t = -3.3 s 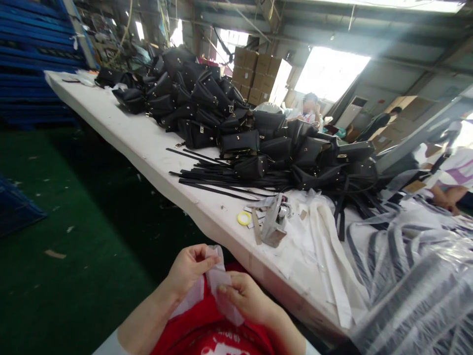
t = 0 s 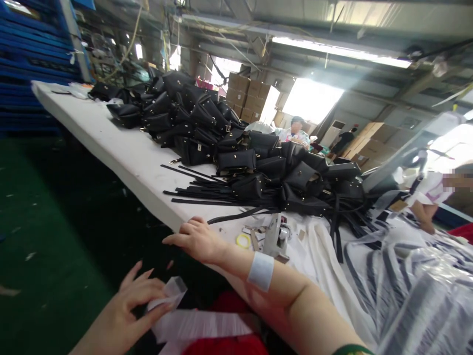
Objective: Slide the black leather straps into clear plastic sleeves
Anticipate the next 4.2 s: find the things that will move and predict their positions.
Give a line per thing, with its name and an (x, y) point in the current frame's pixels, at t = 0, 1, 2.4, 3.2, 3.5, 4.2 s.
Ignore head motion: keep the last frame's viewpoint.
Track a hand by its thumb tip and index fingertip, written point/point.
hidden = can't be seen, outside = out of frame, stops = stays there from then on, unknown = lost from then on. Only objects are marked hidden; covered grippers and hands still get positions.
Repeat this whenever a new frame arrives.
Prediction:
clear plastic sleeve: (191, 323) outside outside outside outside outside
black leather strap: (233, 217) (207, 250) hidden (198, 233) (209, 233) (213, 232)
left hand: (172, 308)/(169, 310) outside outside (177, 349)/outside (188, 351)/outside (192, 349)/outside
right hand: (179, 241)/(166, 240) (171, 305)/(178, 314) unknown

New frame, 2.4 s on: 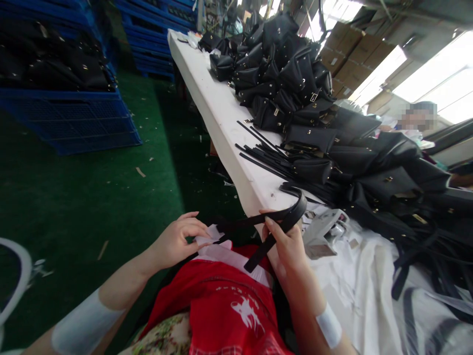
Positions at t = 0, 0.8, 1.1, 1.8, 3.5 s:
clear plastic sleeve: (222, 254) (233, 261) (239, 265) (242, 266) hidden
black leather strap: hidden (269, 183) (279, 188) (282, 188) (265, 208)
left hand: (209, 243)/(211, 245) (231, 251)/(226, 254) (238, 257)/(233, 260) (242, 257)/(238, 262) unknown

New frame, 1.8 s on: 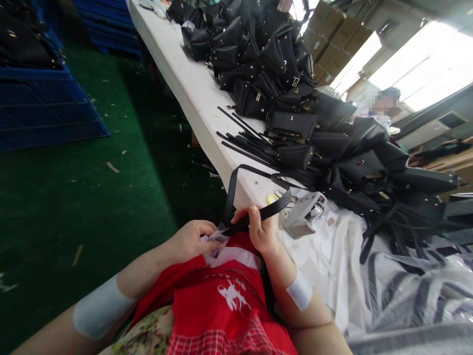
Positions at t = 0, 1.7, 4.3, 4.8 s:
clear plastic sleeve: (225, 253) hidden hidden (205, 216)
black leather strap: (262, 175) (245, 195) (233, 178) (249, 189)
right hand: (251, 207)/(233, 219) (280, 156)/(266, 179) (262, 159)/(249, 174) (261, 160)/(249, 175)

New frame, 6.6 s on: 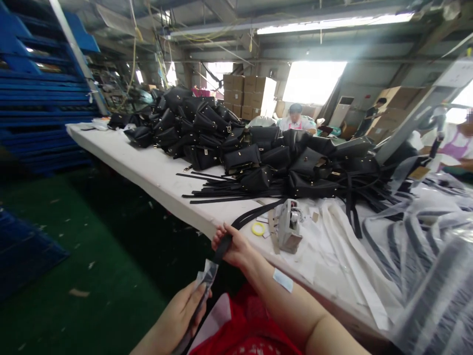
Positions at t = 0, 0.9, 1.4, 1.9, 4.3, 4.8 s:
clear plastic sleeve: (201, 294) hidden hidden (188, 275) (377, 180) outside
black leather strap: (223, 247) (213, 248) (218, 248) (199, 239) (372, 180) outside
right hand: (223, 222)/(219, 235) (214, 225)/(214, 244) (219, 215)/(217, 233) (194, 203)/(193, 231) (396, 143)/(378, 157) (437, 229)/(431, 244)

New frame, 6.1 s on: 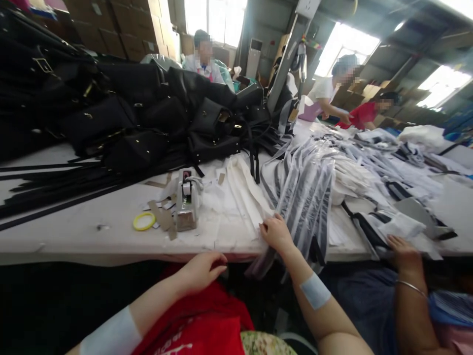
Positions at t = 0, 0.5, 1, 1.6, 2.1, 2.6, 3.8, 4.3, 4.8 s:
clear plastic sleeve: hidden (245, 209) (243, 210) (236, 217) (236, 217) (236, 213) (169, 270) outside hidden
left hand: (225, 267)/(227, 266) (248, 247)/(248, 251) (247, 244)/(244, 247) (146, 231)/(142, 225) (147, 226)/(151, 220) (228, 257)/(235, 256) unknown
right hand: (260, 224)/(263, 232) (275, 231)/(277, 239) (276, 232)/(277, 240) (272, 233)/(274, 239) (271, 233)/(273, 239) (273, 231)/(274, 238) (224, 307)/(218, 299) outside outside

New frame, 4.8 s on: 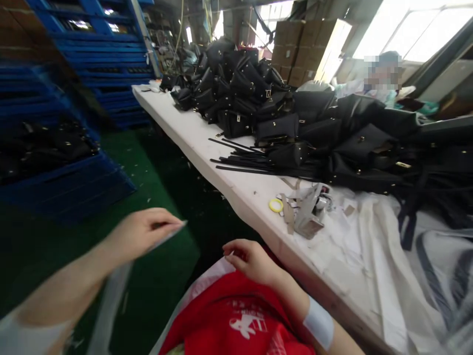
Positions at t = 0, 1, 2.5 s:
clear plastic sleeve: (118, 286) (235, 266) (237, 265)
left hand: (199, 233)/(196, 236) (262, 243)/(247, 242) (263, 244)/(248, 242)
right hand: (227, 261)/(222, 250) (255, 259)/(253, 265) (261, 258)/(260, 262)

